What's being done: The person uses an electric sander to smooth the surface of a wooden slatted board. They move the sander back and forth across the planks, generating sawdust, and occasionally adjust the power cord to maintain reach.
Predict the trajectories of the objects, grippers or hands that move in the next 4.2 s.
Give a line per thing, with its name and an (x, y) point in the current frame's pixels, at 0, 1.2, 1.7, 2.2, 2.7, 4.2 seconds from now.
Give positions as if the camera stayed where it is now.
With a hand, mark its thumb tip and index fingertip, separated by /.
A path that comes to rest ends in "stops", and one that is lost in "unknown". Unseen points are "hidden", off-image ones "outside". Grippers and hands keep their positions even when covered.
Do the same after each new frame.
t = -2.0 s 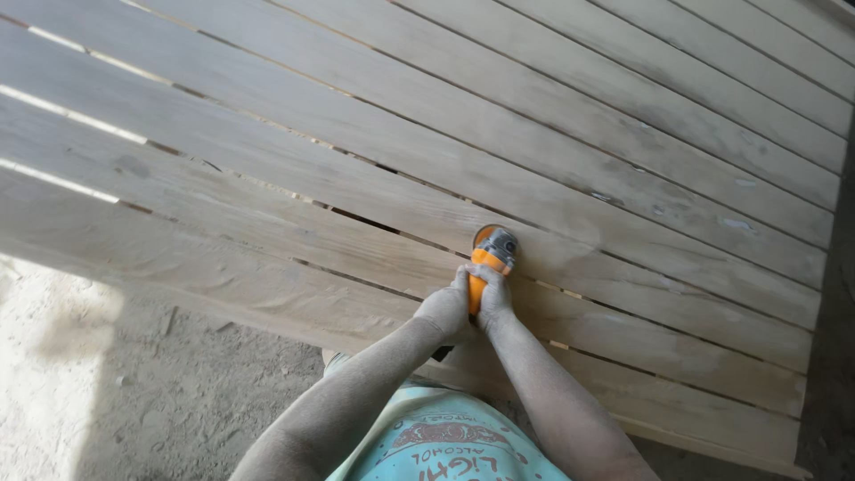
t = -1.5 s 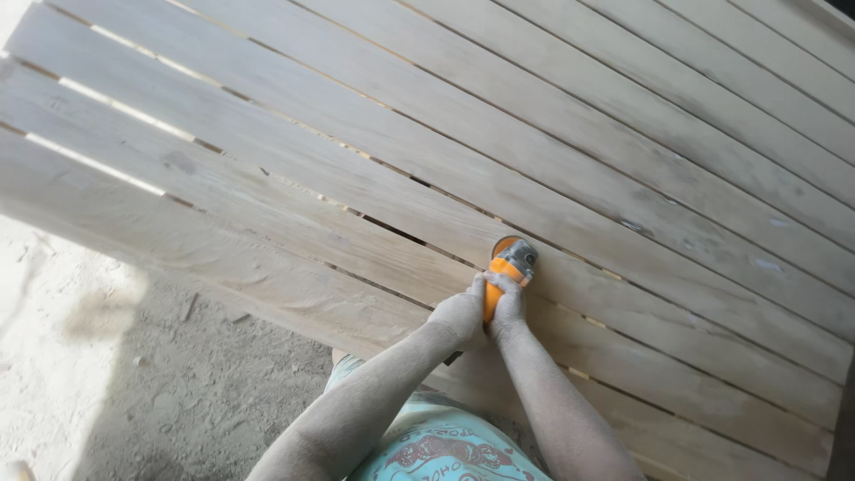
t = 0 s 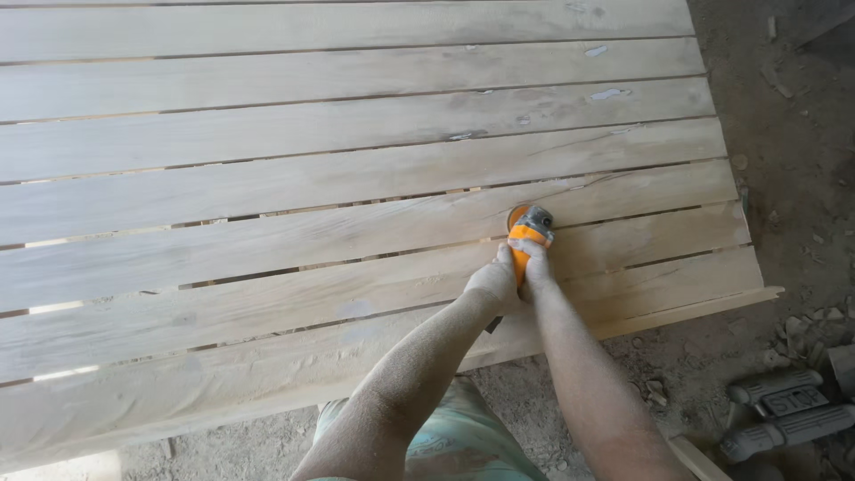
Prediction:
orange and black electric sander: (524, 251) outside outside (309, 280) (499, 270) (364, 352)
left hand: (516, 299)/(495, 241) outside (18, 431)/outside (323, 333)/(271, 276) (502, 322)/(474, 259) outside
right hand: (510, 243)/(510, 229) outside outside (291, 266)/(292, 261) (488, 260)/(482, 252) (350, 336)/(339, 323)

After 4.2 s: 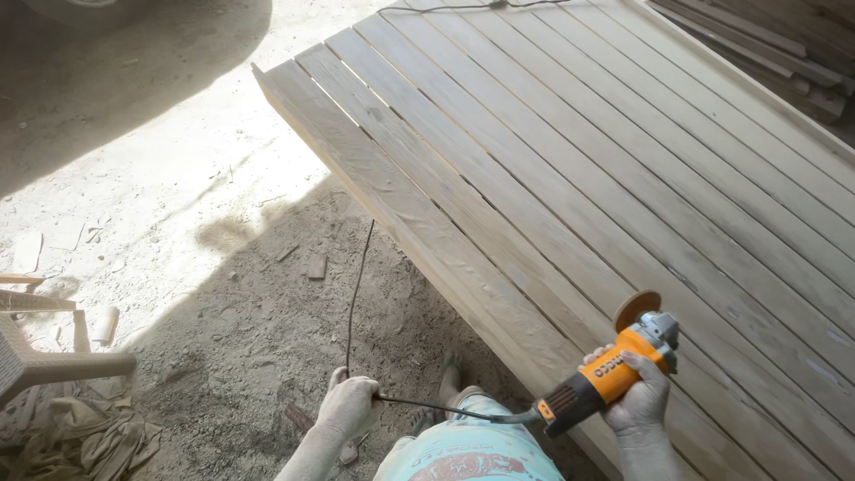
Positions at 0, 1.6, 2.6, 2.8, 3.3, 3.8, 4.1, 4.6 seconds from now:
orange and black electric sander: (612, 373) (524, 200) (480, 185) (493, 203) (426, 138) (493, 208) (447, 142) (418, 116)
black power cord: (354, 383) outside (281, 56) (300, 50) (327, 39) (314, 51) (324, 8) (338, 31)
left hand: (385, 399)/(382, 406) outside (286, 68)/(284, 66) (301, 56)/(303, 57) (319, 21)/(321, 22) (308, 13)/(303, 19) outside/(317, 9) (330, 23)/(322, 32)
right hand: (627, 355)/(614, 345) (521, 188)/(529, 192) (470, 176)/(479, 188) (491, 184)/(498, 195) (425, 128)/(439, 144) (499, 190)/(506, 204) (447, 129)/(454, 148) (416, 105)/(420, 122)

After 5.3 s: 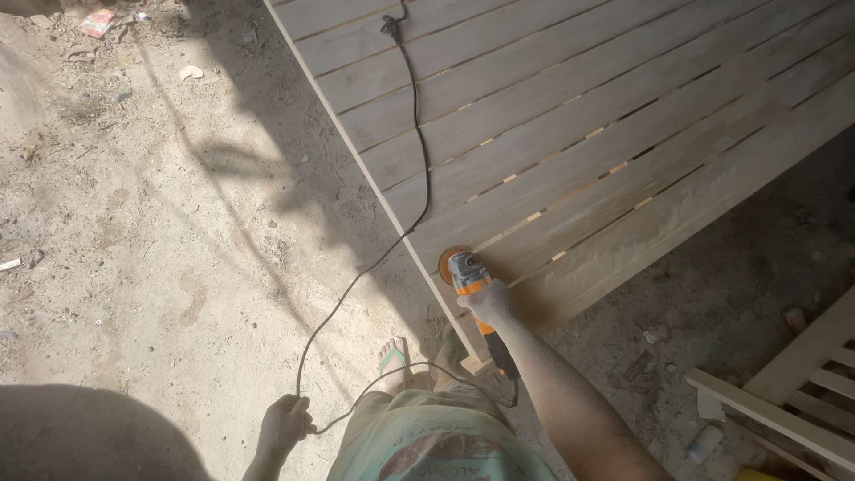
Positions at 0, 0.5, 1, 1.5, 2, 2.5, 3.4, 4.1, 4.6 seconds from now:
orange and black electric sander: (478, 302) (530, 285) (555, 272) (458, 282) (460, 278) (464, 275) (497, 270) (432, 228) (440, 249)
black power cord: (299, 378) (305, 385) (296, 405) (104, 421) (210, 408) (232, 420) (250, 427) (258, 437) (262, 445)
left hand: (304, 400)/(309, 408) (311, 414)/(313, 422) (305, 433)/(310, 437) (127, 451)/(137, 445) (220, 426)/(230, 417) (243, 441)/(252, 433) (261, 447)/(269, 440) (271, 460)/(278, 453) (270, 461)/(278, 453)
right hand: (462, 302)/(477, 298) (516, 280)/(526, 276) (536, 263)/(544, 259) (444, 288)/(458, 280) (442, 283)/(457, 273) (443, 284)/(453, 275) (474, 266)/(482, 261) (416, 243)/(423, 233) (420, 250)/(422, 236)

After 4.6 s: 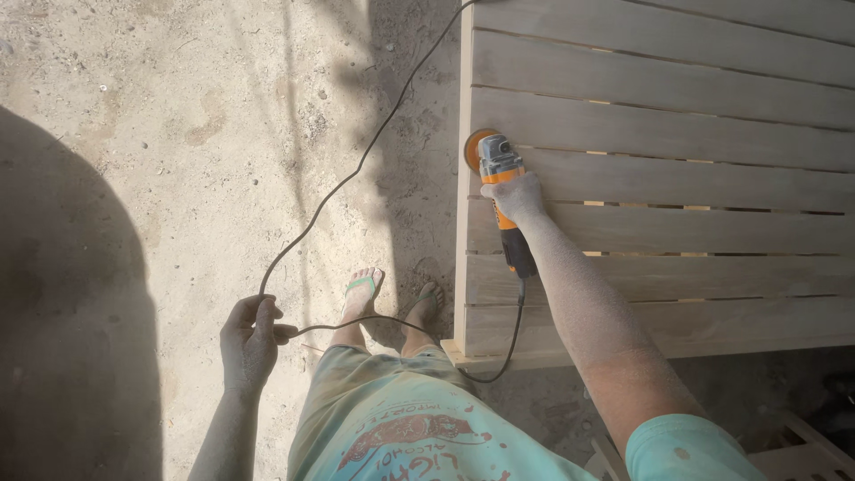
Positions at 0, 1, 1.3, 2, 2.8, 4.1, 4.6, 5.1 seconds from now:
orange and black electric sander: (506, 196) (478, 199) (529, 195) (510, 162) (484, 161) (519, 135) (646, 175) (565, 346)
black power cord: (265, 282) (283, 269) (279, 277) (302, 258) (308, 209) (334, 239) (355, 256) (316, 259)
left hand: (268, 300)/(274, 299) (286, 291)/(290, 289) (282, 298)/(287, 297) (305, 280)/(308, 284) (305, 231)/(306, 242) (330, 263)/(329, 282) (360, 269)/(357, 293) (330, 254)/(330, 271)
right hand: (486, 187)/(495, 175) (462, 197)/(476, 194) (512, 187)/(525, 183) (499, 167)/(501, 155) (466, 155)/(482, 157) (501, 121)/(512, 125) (640, 152)/(660, 150) (565, 325)/(562, 316)

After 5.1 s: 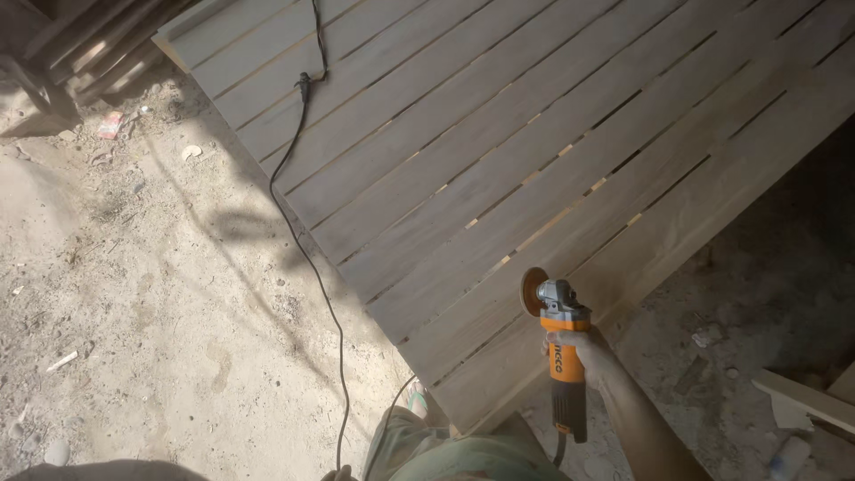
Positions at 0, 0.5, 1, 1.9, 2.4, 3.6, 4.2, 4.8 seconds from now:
orange and black electric sander: (565, 347) (656, 415) (680, 422) (635, 168) (558, 236) (461, 295) (566, 223) (461, 287)
black power cord: (345, 421) (240, 320) (95, 48) (334, 331) (339, 414) (348, 436) (332, 440) (324, 462)
left hand: (352, 409)/(362, 421) (161, 214)/(179, 216) (63, 110)/(89, 100) (329, 342)/(310, 338) (343, 444)/(339, 436) (357, 447)/(373, 442) (348, 454)/(359, 447) (333, 468)/(346, 460)
right hand: (549, 332)/(547, 323) (641, 387)/(642, 371) (656, 397)/(665, 392) (618, 167)/(630, 162) (546, 241)/(558, 232) (453, 308)/(460, 288) (542, 223)/(548, 216) (451, 301)/(457, 285)

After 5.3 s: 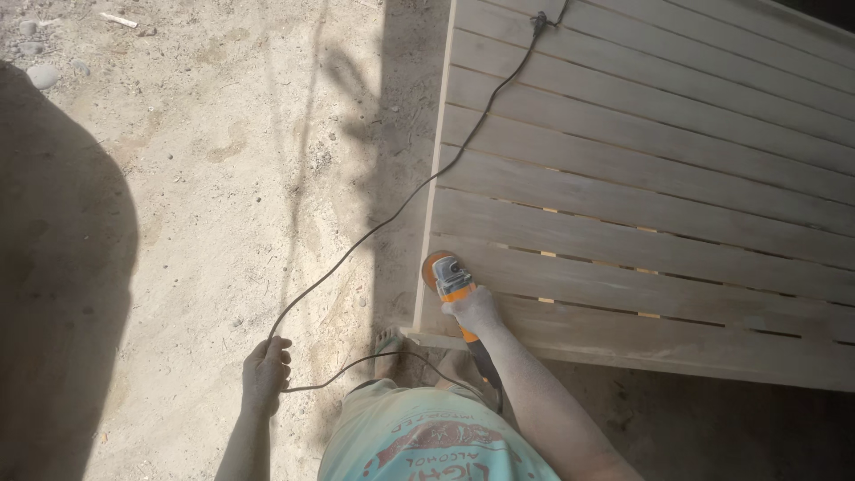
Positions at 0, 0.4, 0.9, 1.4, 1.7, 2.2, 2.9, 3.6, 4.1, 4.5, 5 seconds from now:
orange and black electric sander: (462, 306) (469, 292) (525, 324) (555, 308) (474, 284) (541, 311) (563, 321) (594, 339) (698, 359) (750, 361) (620, 321)
black power cord: (275, 326) (268, 328) (331, 320) (376, 322) (363, 326) (392, 321) (472, 355) (453, 343) (533, 341) (455, 303) (451, 285)
left hand: (278, 338)/(293, 343) (271, 343)/(286, 347) (322, 342)/(344, 349) (371, 350)/(395, 340) (344, 380)/(387, 344) (379, 387)/(415, 346) (475, 437)/(489, 410) (450, 411)/(476, 382) (545, 369)/(539, 363) (458, 318)/(455, 324) (458, 304)/(446, 315)
right hand: (447, 308)/(461, 302) (450, 294)/(456, 295) (508, 319)/(517, 316) (540, 302)/(549, 300) (459, 287)/(472, 282) (526, 304)/(538, 299) (549, 313)/(556, 312) (582, 326)/(588, 323) (688, 347)/(696, 345) (740, 344)/(744, 345) (616, 329)/(626, 323)

